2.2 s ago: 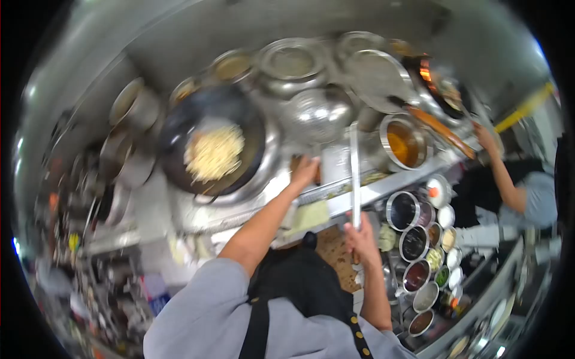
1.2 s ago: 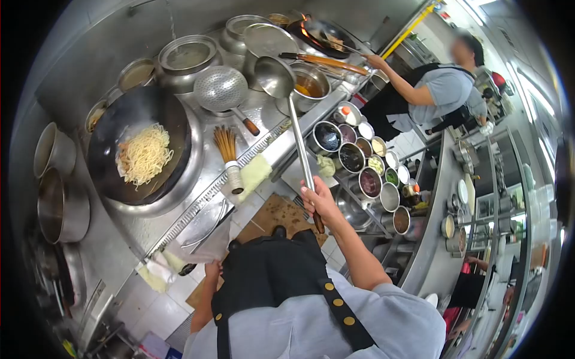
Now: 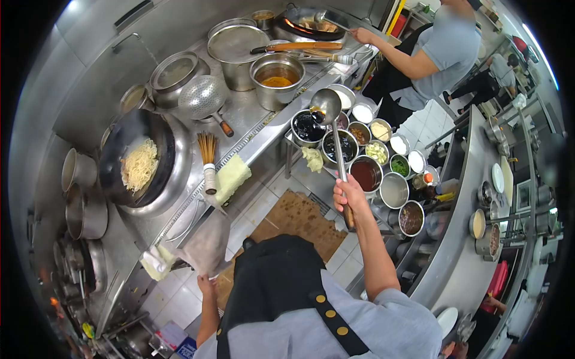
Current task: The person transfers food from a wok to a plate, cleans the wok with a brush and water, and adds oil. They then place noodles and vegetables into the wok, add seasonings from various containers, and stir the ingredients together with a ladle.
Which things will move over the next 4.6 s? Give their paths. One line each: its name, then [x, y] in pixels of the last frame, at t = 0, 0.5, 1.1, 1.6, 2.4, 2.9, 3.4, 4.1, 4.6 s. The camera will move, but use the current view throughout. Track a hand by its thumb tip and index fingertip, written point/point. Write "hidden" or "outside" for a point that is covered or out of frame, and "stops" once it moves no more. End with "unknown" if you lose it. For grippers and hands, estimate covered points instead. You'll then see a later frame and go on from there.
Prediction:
long steel ladle with wooden grip: [337, 144] [311, 135] [128, 156] [127, 166] [165, 130] [341, 172] [345, 179] [336, 156] [134, 151]
left hand: [205, 270]/[206, 270] [208, 270]/[206, 270] [145, 225]/[139, 219] [143, 210]/[131, 198] [145, 209]/[131, 197] [197, 221]/[197, 214] [226, 233]/[228, 226] [202, 232]/[204, 225] [162, 232]/[162, 225]
right hand: [338, 177]/[337, 173] [326, 179]/[314, 170] [141, 165]/[141, 166] [145, 181]/[148, 175] [183, 177]/[184, 165] [325, 208]/[333, 197] [334, 210]/[341, 202] [320, 211]/[323, 195] [151, 169]/[152, 164]

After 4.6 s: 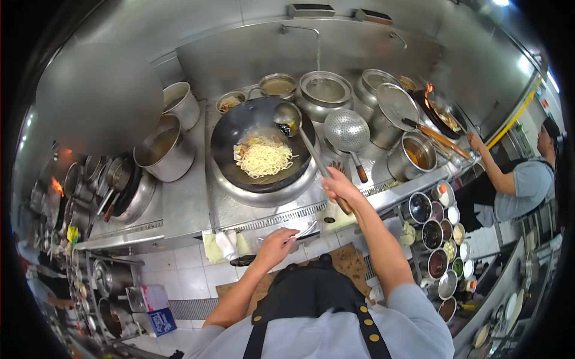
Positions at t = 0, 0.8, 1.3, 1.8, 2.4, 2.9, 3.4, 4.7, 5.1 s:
long steel ladle with wooden grip: [311, 149] [285, 140] [290, 143] [311, 144] [439, 271] [430, 352] [444, 351] outside outside
sauce bottle with orange cap: [467, 285] [467, 285] [467, 285] [467, 285] [467, 285] [467, 285] [468, 285] [451, 331] [451, 335]
left hand: [293, 238]/[296, 231] [274, 245]/[274, 239] [268, 248]/[268, 241] [291, 241]/[294, 234] [384, 284]/[390, 279] [440, 302]/[443, 300] [464, 289]/[473, 278] [448, 330]/[457, 328] [448, 332]/[457, 331]
right hand: [323, 178]/[322, 174] [308, 161]/[303, 156] [306, 170]/[303, 164] [318, 181]/[324, 164] [420, 306]/[419, 302] outside [433, 358]/[433, 355] outside outside

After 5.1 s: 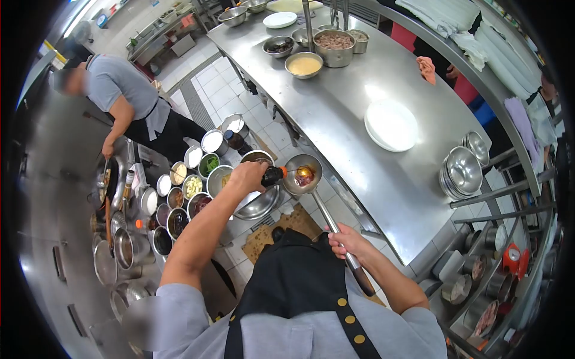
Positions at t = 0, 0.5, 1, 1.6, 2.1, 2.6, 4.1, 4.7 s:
long steel ladle with wooden grip: [323, 211] [303, 190] [262, 160] [265, 152] [269, 151] [278, 151] [231, 126] [174, 203]
sauce bottle with orange cap: [270, 176] [247, 162] [196, 137] [211, 146] [217, 148] stops
dark sauce bottle with dark cap: [235, 141] [235, 141] [235, 141] [235, 141] [237, 136] [235, 112] [233, 139] [233, 139]
left hand: [262, 189]/[263, 168] [247, 176]/[241, 150] [204, 135]/[190, 131] [220, 143]/[201, 132] [244, 133]/[228, 128] [244, 113]/[251, 100] [222, 137]/[215, 133] [169, 189]/[174, 186]
right hand: [329, 234]/[326, 229] [317, 217]/[309, 212] [275, 189]/[271, 185] [271, 180]/[269, 175] [275, 180]/[274, 175] [280, 179]/[280, 174] [245, 142]/[241, 145] [181, 166]/[181, 171]

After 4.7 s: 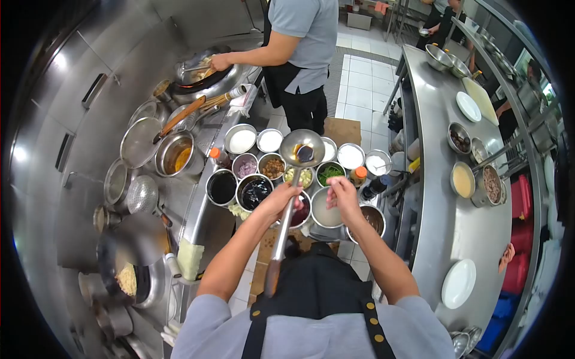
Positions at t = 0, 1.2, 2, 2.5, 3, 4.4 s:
long steel ladle with wooden grip: [290, 202] [240, 190] [245, 187] [245, 189] [242, 192] [258, 183]
small metal seasoning spoon: hidden [297, 144] [295, 138] [296, 139] [302, 146] [320, 142]
left hand: [300, 187]/[304, 184] [244, 190]/[250, 185] [250, 184]/[255, 181] [250, 185]/[256, 182] [248, 187]/[253, 184] [262, 185]/[267, 181]
right hand: [332, 179]/[326, 182] [304, 137]/[304, 137] [302, 133]/[303, 133] [301, 135]/[301, 135] [315, 135]/[314, 139] [329, 140]/[329, 140]

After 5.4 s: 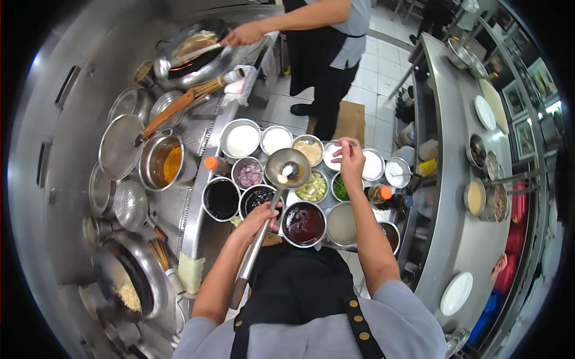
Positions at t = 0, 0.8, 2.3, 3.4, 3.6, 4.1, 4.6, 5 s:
long steel ladle with wooden grip: [269, 217] [247, 224] [230, 304] [122, 318] [114, 306] [120, 321] stops
small metal seasoning spoon: [341, 144] [282, 133] hidden hidden hidden hidden hidden hidden
left hand: [276, 210]/[281, 204] [253, 225]/[257, 216] [234, 287]/[242, 272] [245, 342]/[247, 340] [256, 341]/[256, 339] [244, 339]/[244, 336] [234, 339]/[233, 337] [247, 339]/[247, 337]
right hand: [343, 139]/[339, 138] [293, 125]/[291, 125] [336, 180]/[339, 170] [137, 313]/[133, 302] [128, 299]/[120, 292] [136, 301]/[123, 296] [144, 313]/[132, 304] [144, 316]/[131, 306]

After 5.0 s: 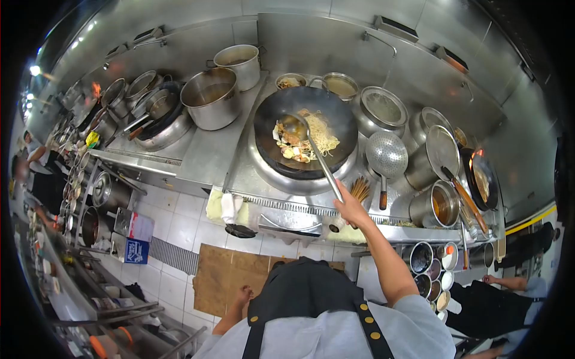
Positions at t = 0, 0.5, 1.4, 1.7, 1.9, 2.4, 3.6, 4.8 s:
long steel ladle with wooden grip: [319, 156] [316, 148] [318, 152] [345, 163] [331, 161] [338, 174] [314, 156] [314, 156]
left hand: [250, 285]/[250, 283] [251, 271]/[252, 268] [296, 176]/[296, 163] [300, 170]/[297, 169] [306, 172]/[303, 172] [309, 178]/[306, 178] [315, 163]/[318, 155] [366, 147]/[378, 152]
right hand: [335, 198]/[339, 176] [327, 182]/[332, 163] [349, 184]/[342, 162] [369, 200]/[365, 177] [348, 202]/[351, 178] [365, 211]/[362, 188] [360, 177]/[359, 174] [376, 156]/[373, 157]

